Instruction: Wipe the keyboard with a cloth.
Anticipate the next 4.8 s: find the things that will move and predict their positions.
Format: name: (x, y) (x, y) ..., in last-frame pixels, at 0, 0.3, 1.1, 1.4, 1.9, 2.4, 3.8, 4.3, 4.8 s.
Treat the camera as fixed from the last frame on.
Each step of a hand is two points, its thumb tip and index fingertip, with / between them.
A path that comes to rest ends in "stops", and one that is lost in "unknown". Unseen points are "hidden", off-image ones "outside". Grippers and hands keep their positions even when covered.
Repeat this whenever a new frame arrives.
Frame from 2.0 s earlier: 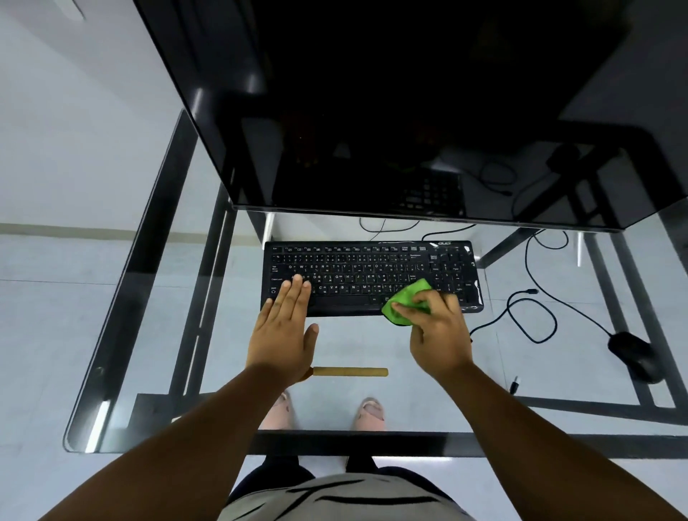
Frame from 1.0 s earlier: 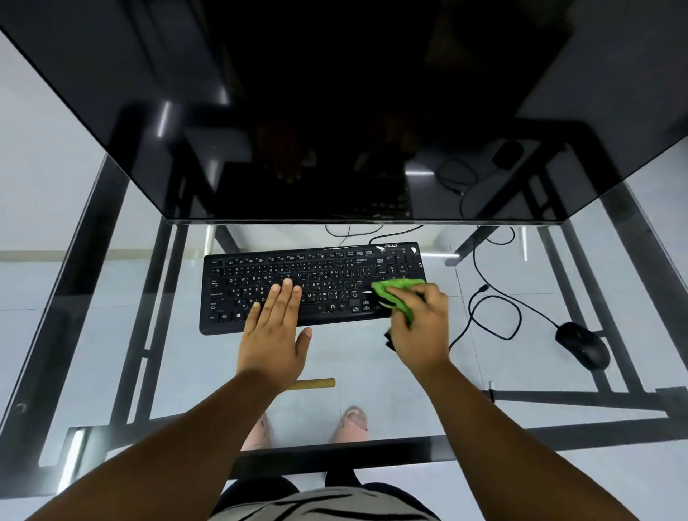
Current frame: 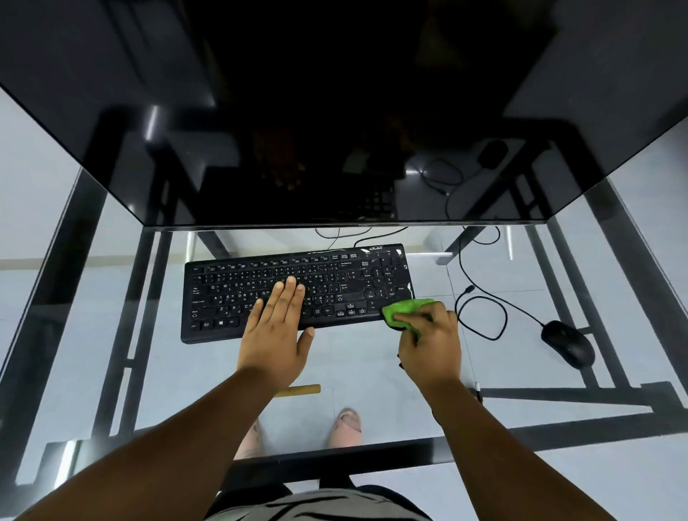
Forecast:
green cleaning cloth: (405, 314) (408, 313) (424, 293) (420, 277) (409, 263) (390, 243) (352, 241) (329, 243) (327, 244)
left hand: (308, 325)/(297, 285) (315, 327)/(301, 285) (324, 324)/(297, 277) (325, 323)/(295, 272) (326, 321)/(293, 263) (318, 323)/(285, 261) (279, 325)/(245, 258) (255, 328)/(224, 262) (244, 331)/(219, 261)
right hand: (414, 332)/(395, 316) (419, 331)/(400, 317) (438, 320)/(416, 297) (434, 298)/(412, 282) (423, 278)/(403, 266) (390, 251)/(378, 238) (353, 254)/(341, 237) (331, 253)/(322, 237) (329, 256)/(320, 239)

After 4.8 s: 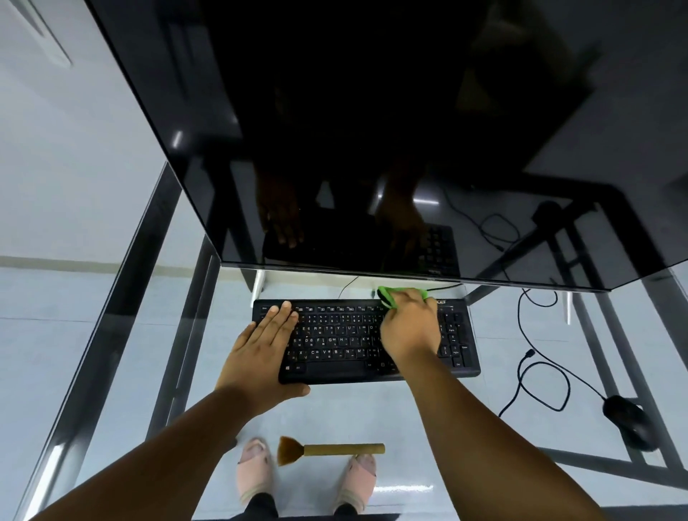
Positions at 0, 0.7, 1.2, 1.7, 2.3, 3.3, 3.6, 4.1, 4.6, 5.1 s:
green cleaning cloth: (396, 295) (363, 296) (331, 301) (335, 302) (345, 303) (444, 314) (442, 311) (405, 348) (374, 366) (373, 370)
left hand: (313, 380)/(293, 305) (312, 381)/(286, 301) (305, 380)/(272, 304) (304, 381)/(271, 305) (304, 383)/(272, 306) (340, 382)/(303, 313) (336, 378)/(305, 321) (335, 384)/(297, 327) (313, 412)/(264, 336) (308, 411)/(258, 337)
right hand: (398, 308)/(387, 289) (372, 311)/(360, 288) (343, 313)/(335, 295) (350, 325)/(333, 296) (361, 332)/(339, 290) (456, 346)/(437, 306) (457, 341)/(434, 303) (429, 377)/(392, 349) (388, 388)/(361, 382) (393, 396)/(360, 386)

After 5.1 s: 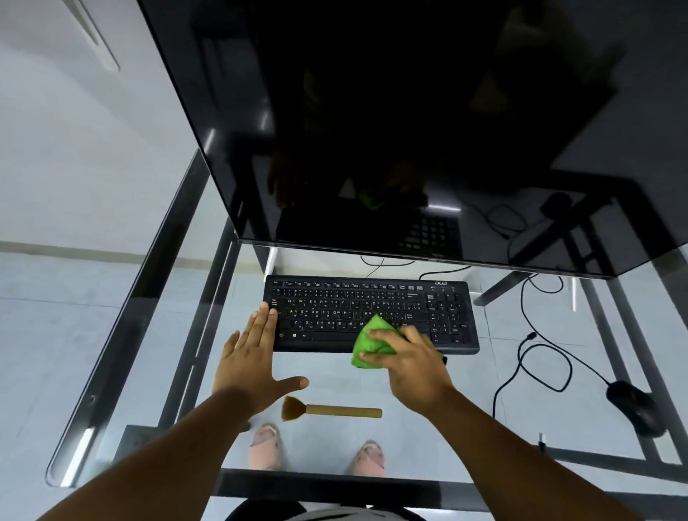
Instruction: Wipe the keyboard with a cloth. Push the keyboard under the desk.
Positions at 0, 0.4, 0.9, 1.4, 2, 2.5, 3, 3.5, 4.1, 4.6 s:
green cleaning cloth: (374, 342) (430, 345) (445, 369) (433, 351) (306, 361) (277, 393) (313, 398) (311, 388) stops
black keyboard: (369, 315) (369, 315) (369, 315) (369, 315) (369, 315) (369, 315) (369, 315) (367, 315) (373, 302) (373, 286)
wooden-handled brush: (331, 410) (331, 410) (331, 410) (331, 410) (331, 410) (347, 391) (364, 393) stops
left hand: (311, 373)/(268, 305) (317, 356)/(280, 309) (336, 349)/(327, 323) (370, 339)/(371, 336) (295, 344)/(293, 333) (270, 389)/(270, 352) (310, 393)/(301, 361) (304, 341)/(260, 309) (311, 326)/(291, 283) (309, 309)/(296, 270)
right hand: (392, 367)/(361, 356) (446, 373)/(418, 352) (457, 375)/(464, 373) (446, 349)/(444, 340) (343, 357)/(337, 352) (349, 402)/(357, 402) (358, 395)/(371, 398) (421, 360)/(449, 312) (431, 350)/(457, 301) (431, 324)/(453, 281)

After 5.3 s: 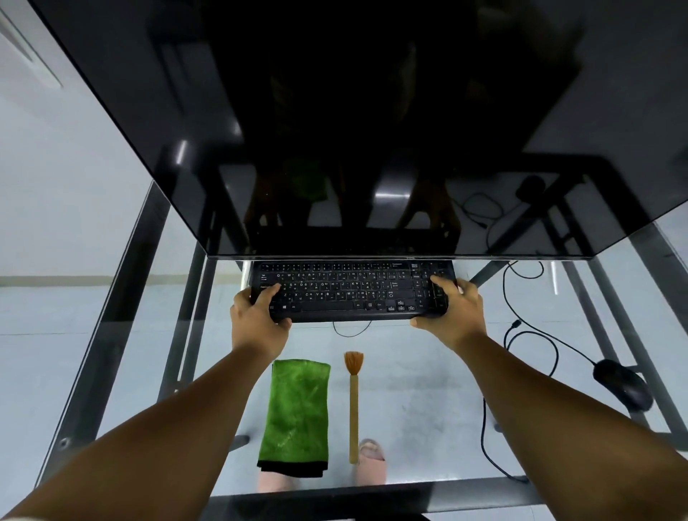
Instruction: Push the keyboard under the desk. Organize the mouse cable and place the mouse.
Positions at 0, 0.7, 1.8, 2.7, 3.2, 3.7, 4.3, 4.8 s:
black wired mouse: (622, 385) (622, 385) (573, 309) (555, 287) (556, 276) (577, 281) (586, 296) (586, 296)
black USB cable: (520, 357) (520, 357) (520, 357) (520, 357) (520, 357) (520, 357) (506, 386) (487, 337)
left hand: (287, 317)/(276, 283) (412, 330)/(392, 293) (437, 321)/(415, 285) (430, 329)/(413, 290) (428, 330)/(414, 291) (427, 331)/(413, 291) (431, 360)/(422, 328) (465, 347)/(467, 347)
right hand: (412, 321)/(433, 277) (546, 333)/(554, 304) (546, 309)/(568, 298) (521, 293)/(542, 286) (512, 281)/(534, 277) (534, 288)/(540, 281) (500, 376)/(496, 371) (487, 315)/(493, 313)

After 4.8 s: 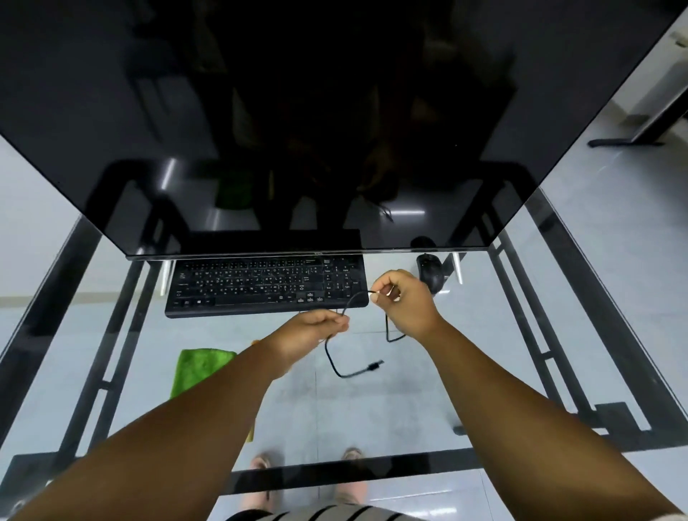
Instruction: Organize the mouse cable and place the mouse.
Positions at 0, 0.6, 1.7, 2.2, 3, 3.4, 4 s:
black USB cable: (357, 312) (343, 290) (332, 278) (335, 250) (303, 255) (291, 263) (320, 267)
left hand: (342, 324)/(349, 324) (302, 266)/(299, 288) (211, 239)/(217, 228) (288, 259)/(295, 265) (204, 201)/(221, 206) (212, 219)/(230, 222) (303, 270)/(313, 296)
right hand: (373, 297)/(374, 293) (355, 265)/(370, 284) (348, 283)/(341, 286) (348, 243)/(343, 245) (343, 276)/(344, 294) (336, 287)/(341, 304) (351, 232)/(351, 246)

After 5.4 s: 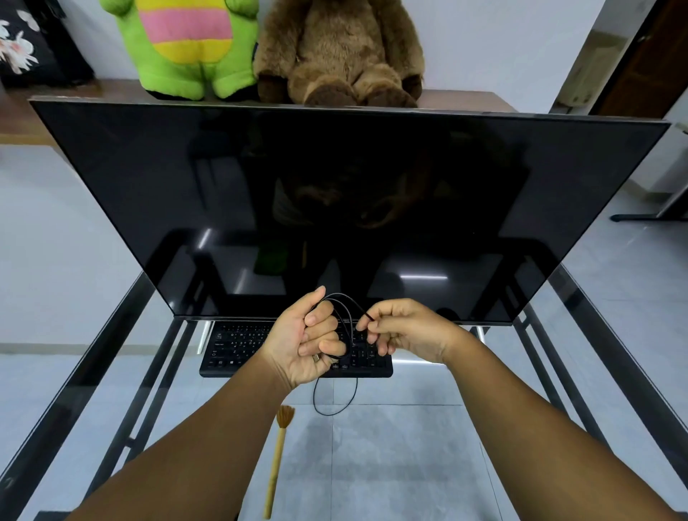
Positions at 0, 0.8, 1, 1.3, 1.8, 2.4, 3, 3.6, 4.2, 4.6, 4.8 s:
black USB cable: (342, 320) (348, 317) (348, 317) (349, 319) (349, 319) (357, 320) (350, 308) (362, 309) (391, 326) (411, 350) (418, 347)
left hand: (328, 290)/(313, 323) (335, 290)/(319, 324) (334, 289)/(320, 325) (330, 288)/(334, 322) (329, 307)/(340, 315) (340, 312)/(350, 319) (334, 303)/(341, 306) (352, 324)/(353, 310) (378, 324)/(377, 320) (401, 343)/(404, 342) (409, 337)/(410, 336)
right hand: (369, 328)/(359, 330) (358, 335)/(360, 336) (356, 335)/(362, 337) (364, 326)/(370, 329) (372, 316)/(368, 317) (382, 304)/(378, 296) (369, 299)/(366, 298) (377, 313)/(381, 310) (423, 326)/(417, 321) (444, 372)/(451, 342) (444, 377)/(454, 346)

